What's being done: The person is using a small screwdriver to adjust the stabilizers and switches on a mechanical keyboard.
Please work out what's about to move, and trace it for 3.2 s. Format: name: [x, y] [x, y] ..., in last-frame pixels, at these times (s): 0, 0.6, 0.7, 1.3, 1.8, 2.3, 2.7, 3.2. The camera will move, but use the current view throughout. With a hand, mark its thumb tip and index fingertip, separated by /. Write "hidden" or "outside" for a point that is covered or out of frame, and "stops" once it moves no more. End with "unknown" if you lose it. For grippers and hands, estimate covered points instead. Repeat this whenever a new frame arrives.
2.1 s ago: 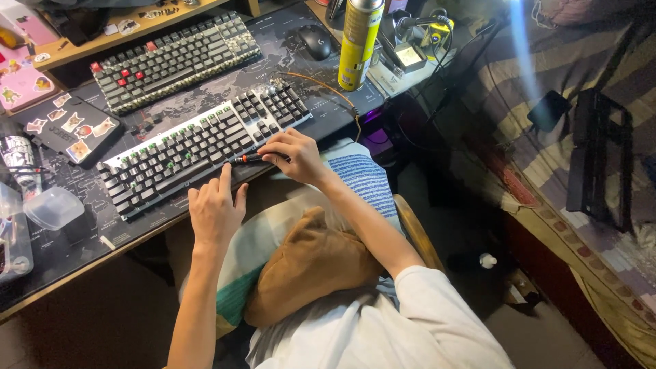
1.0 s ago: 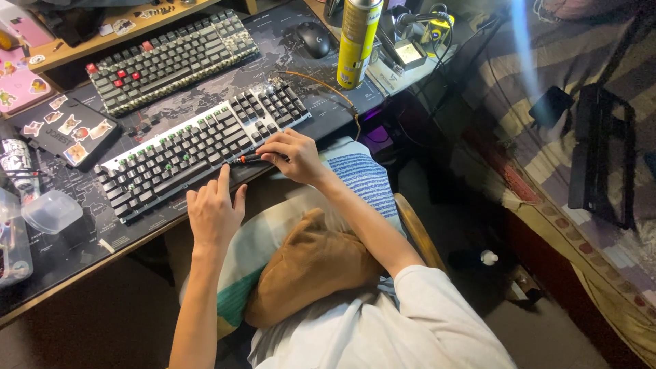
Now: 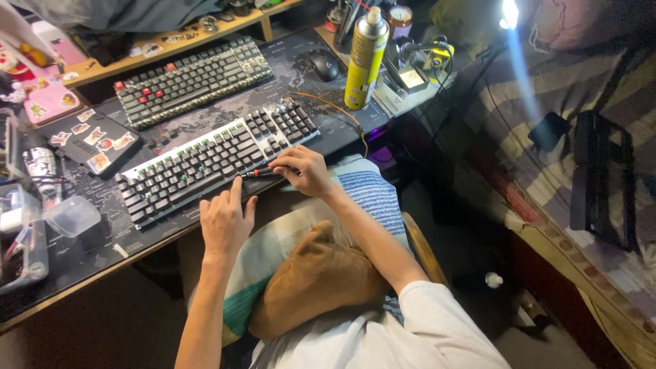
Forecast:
small black and orange screwdriver: [262, 171] [260, 173] [260, 173] [261, 172] [296, 150] [310, 129] [267, 114] [220, 95]
right hand: [270, 167]/[270, 166] [269, 168]/[269, 168] [268, 169]/[269, 167] [270, 165]/[269, 164] [296, 150]/[295, 139] [305, 131]/[307, 116] [263, 118]/[252, 101] [223, 98]/[213, 95]

